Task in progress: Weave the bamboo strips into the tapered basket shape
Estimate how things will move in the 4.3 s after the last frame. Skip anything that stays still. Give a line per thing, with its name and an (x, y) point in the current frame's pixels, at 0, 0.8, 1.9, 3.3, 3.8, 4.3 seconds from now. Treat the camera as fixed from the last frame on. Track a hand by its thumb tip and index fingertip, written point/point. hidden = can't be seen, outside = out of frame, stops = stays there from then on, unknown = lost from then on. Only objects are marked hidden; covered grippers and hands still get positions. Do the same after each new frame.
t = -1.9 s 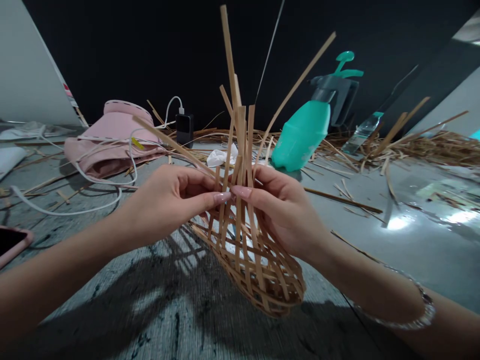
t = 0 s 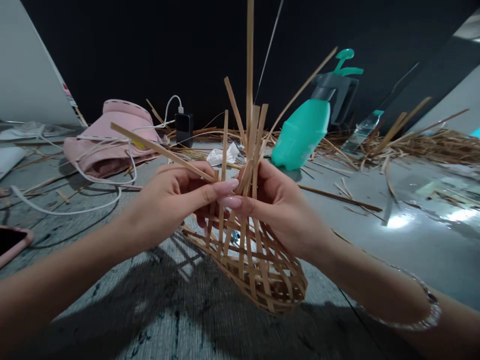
partly woven bamboo basket: (250, 245) (250, 245) (250, 245) (254, 245) (259, 246) (267, 249)
left hand: (238, 182)/(230, 205) (224, 195)/(237, 196) (220, 186)/(223, 195) (241, 195)/(247, 202) (236, 186)/(240, 204) (241, 192)/(252, 196)
right hand: (220, 198)/(230, 181) (226, 191)/(239, 178) (222, 193)/(241, 181) (224, 194)/(230, 182) unknown

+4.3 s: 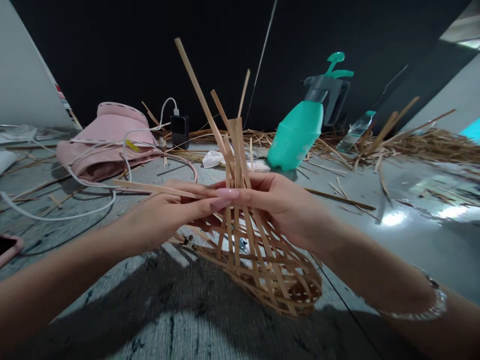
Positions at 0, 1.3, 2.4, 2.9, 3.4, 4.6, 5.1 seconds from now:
partly woven bamboo basket: (257, 252) (256, 243) (246, 244) (247, 249) (243, 251) (244, 248) (245, 247)
right hand: (220, 189)/(217, 188) (223, 189)/(222, 190) (210, 206)/(221, 200) (210, 215)/(217, 209) (206, 215)/(215, 209) (209, 208)/(217, 205) (211, 210)/(219, 205)

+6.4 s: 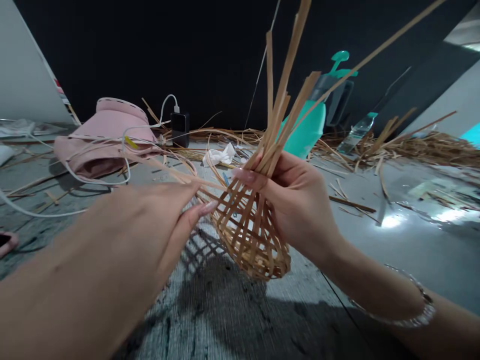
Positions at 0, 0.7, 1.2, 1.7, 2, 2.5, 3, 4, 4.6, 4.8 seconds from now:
partly woven bamboo basket: (250, 222) (246, 227) (249, 230) (244, 243) (245, 243) (234, 233) (227, 234) (225, 239) stops
right hand: (232, 171)/(243, 171) (231, 174)/(242, 172) (228, 176)/(240, 175) (214, 184)/(229, 183) (214, 184)/(227, 182) (223, 174)/(217, 182) (230, 223)/(225, 220) (241, 229)/(214, 223) (234, 228)/(214, 220) (232, 232)/(216, 223)

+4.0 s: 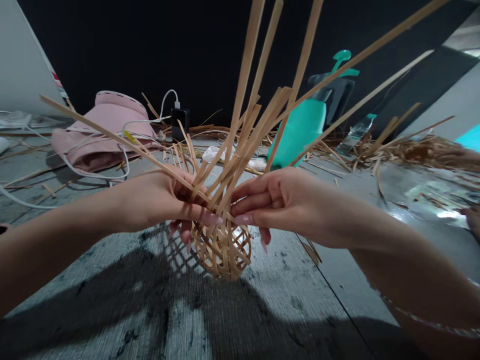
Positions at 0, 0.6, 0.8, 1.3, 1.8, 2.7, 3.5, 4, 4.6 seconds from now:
right hand: (238, 223)/(211, 216) (231, 222)/(211, 214) (228, 226)/(214, 216) (226, 227)/(208, 220) (227, 230)/(218, 238) (219, 216)/(204, 197) (217, 211)/(212, 205) (222, 214)/(224, 204) (218, 215)/(225, 208)

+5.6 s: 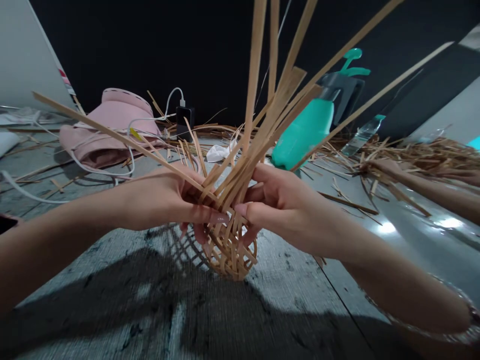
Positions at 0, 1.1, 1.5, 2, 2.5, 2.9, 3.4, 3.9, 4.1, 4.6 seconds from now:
partly woven bamboo basket: (229, 231) (234, 229) stops
left hand: (226, 221)/(227, 225) (235, 221)/(227, 224) (237, 220)/(230, 220) (238, 216)/(230, 217) (241, 222)/(229, 221) (236, 215)/(229, 217) (241, 219)/(233, 214) (247, 220)/(229, 218) (239, 217)/(229, 216) (240, 221)/(228, 218)
right hand: (233, 212)/(211, 186) (218, 201)/(216, 192) (220, 200)/(225, 193) (228, 198)/(228, 201) (226, 195)/(229, 192) (227, 199)/(234, 192) (233, 190)/(222, 180) (223, 169)/(206, 178) (226, 173)/(218, 182) (225, 191)/(228, 191)

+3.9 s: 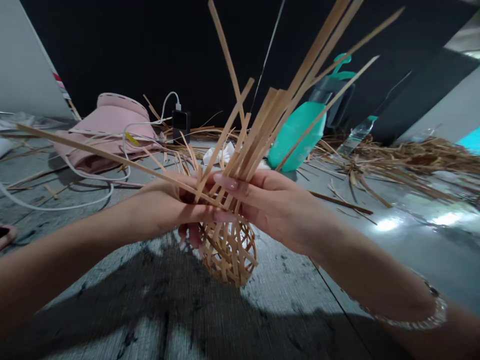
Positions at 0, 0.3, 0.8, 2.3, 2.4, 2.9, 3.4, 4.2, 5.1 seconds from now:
left hand: (237, 223)/(220, 221) (230, 220)/(221, 219) (230, 224)/(219, 222) (231, 219)/(220, 216) (231, 220)/(221, 217) (232, 217)/(220, 217) (230, 215)/(216, 218) (232, 212)/(220, 215) (239, 215)/(224, 224)
right hand: (210, 174)/(194, 183) (215, 177)/(208, 186) (214, 195)/(217, 195) (216, 175)/(211, 170) (217, 176)/(212, 170) (217, 178)/(219, 171) (219, 176)/(217, 174) (216, 176)/(214, 178) (235, 159)/(198, 156)

